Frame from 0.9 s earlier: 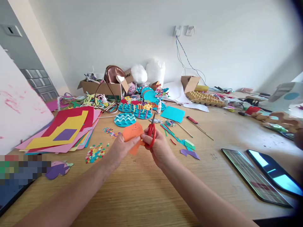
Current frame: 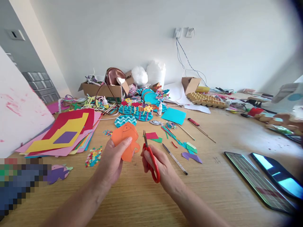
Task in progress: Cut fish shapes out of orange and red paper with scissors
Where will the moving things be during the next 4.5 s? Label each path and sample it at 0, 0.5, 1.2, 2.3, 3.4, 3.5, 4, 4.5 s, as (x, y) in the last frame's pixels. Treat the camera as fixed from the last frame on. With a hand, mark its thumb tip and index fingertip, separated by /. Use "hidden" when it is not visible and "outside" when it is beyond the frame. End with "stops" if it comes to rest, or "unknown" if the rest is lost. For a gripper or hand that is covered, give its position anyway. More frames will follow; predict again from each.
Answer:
orange paper with fish drawing: (126, 140) (127, 144) (130, 146) stops
red-handled scissors: (150, 158) (150, 173) (152, 173) (152, 173) (155, 174) (155, 175) stops
left hand: (134, 138)/(133, 135) (133, 143)/(134, 143) (138, 145)/(138, 145) (139, 145)/(139, 146) (140, 146)/(142, 144) (140, 146)/(142, 144) (139, 147)/(144, 145) (138, 146)/(140, 145)
right hand: (144, 149)/(145, 160) (141, 162)/(144, 178) (143, 159)/(142, 175) (144, 160)/(142, 173) (146, 162)/(146, 178) (146, 163)/(148, 180) (146, 165)/(149, 182) (146, 167)/(150, 184)

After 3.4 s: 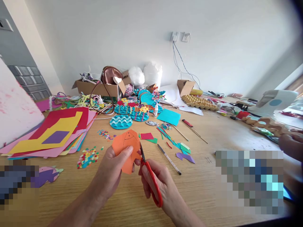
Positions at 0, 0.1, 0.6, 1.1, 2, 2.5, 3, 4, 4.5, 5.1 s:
orange paper with fish drawing: (126, 148) (126, 147) (126, 149) (125, 149) (128, 152) (128, 152) (128, 153) (128, 158) stops
left hand: (135, 146)/(137, 144) (135, 147)/(137, 145) (134, 147)/(139, 146) (133, 147)/(135, 146) (136, 149)/(138, 149) (137, 150)/(139, 151) (137, 151)/(140, 148) (135, 150)/(138, 148) (136, 150)/(138, 151) (137, 152)/(138, 152)
right hand: (141, 163)/(140, 179) (141, 164)/(142, 181) (141, 166)/(143, 182) (140, 168)/(144, 185) (143, 167)/(144, 182) (143, 167)/(145, 183) (143, 168)/(145, 184) stops

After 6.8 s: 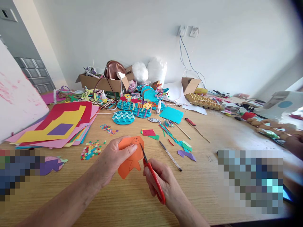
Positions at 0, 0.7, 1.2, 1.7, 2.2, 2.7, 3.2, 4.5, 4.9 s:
orange paper with fish drawing: (131, 154) (131, 157) (132, 158) (132, 159) (132, 160) (132, 160) (132, 162) (131, 166) (131, 167)
left hand: (140, 145)/(139, 148) (142, 148)/(141, 149) (142, 149)/(142, 151) (143, 149)/(141, 151) (142, 150)/(142, 152) (143, 150)/(142, 152) (143, 152)/(143, 154) (144, 158)/(142, 160) (143, 158)/(143, 160)

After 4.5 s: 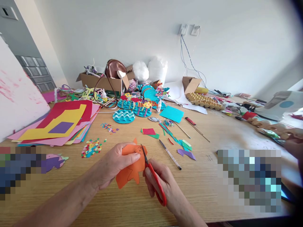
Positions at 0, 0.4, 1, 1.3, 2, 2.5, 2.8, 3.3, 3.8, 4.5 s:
orange paper with fish drawing: (131, 163) (131, 165) (127, 165) (127, 166) (131, 166) (129, 167) (127, 168) (124, 170) (121, 171) (120, 163)
red-handled scissors: (152, 175) (153, 176) (153, 178) (153, 180) (154, 178) (154, 180) (155, 180) (156, 184) (156, 185) (157, 179)
left hand: (144, 156)/(142, 158) (143, 156)/(143, 158) (140, 157)/(139, 163) (139, 156)/(138, 163) (144, 156)/(145, 163) (142, 157)/(141, 165) (140, 159)/(139, 166) (138, 161)/(132, 170) (135, 164)/(131, 169) (134, 160)/(133, 165)
right hand: (143, 165)/(149, 181) (144, 166)/(150, 183) (144, 171)/(152, 184) (143, 171)/(150, 187) (145, 167)/(150, 184) (145, 169)/(151, 186) (145, 173)/(151, 188) (144, 175)/(154, 191) (145, 178)/(157, 192) (147, 175)/(159, 185)

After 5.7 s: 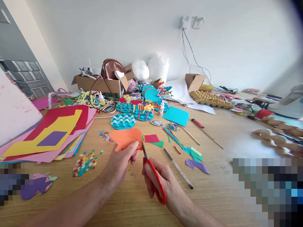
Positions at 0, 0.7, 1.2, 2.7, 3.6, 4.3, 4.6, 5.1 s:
orange paper with fish drawing: (127, 139) (129, 141) (129, 141) (130, 140) (131, 142) (131, 143) (134, 146) (134, 146)
left hand: (138, 141)/(133, 154) (139, 145)/(134, 157) (140, 145)/(135, 156) (139, 147)/(135, 156) (139, 149)/(135, 157) (137, 147)/(134, 155) (139, 149)/(135, 160) (139, 151)/(136, 160)
right hand: (143, 162)/(146, 178) (143, 163)/(148, 178) (145, 166)/(149, 180) (146, 169)/(153, 181) (146, 169)/(154, 183) (143, 169)/(150, 184) stops

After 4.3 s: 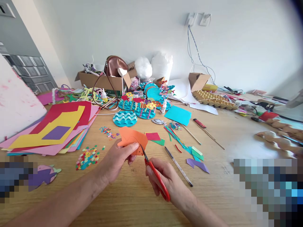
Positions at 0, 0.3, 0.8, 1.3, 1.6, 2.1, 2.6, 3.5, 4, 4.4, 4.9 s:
orange paper with fish drawing: (134, 139) (136, 142) (136, 143) stops
left hand: (139, 143)/(136, 151) (141, 146)/(137, 156) (141, 147)/(138, 156) (140, 147)/(137, 156) (140, 147)/(136, 156) (139, 148)/(137, 157) (140, 148)/(137, 157) (139, 149)/(137, 155) (139, 148)/(137, 156) (140, 149)/(139, 157) (139, 147)/(137, 155)

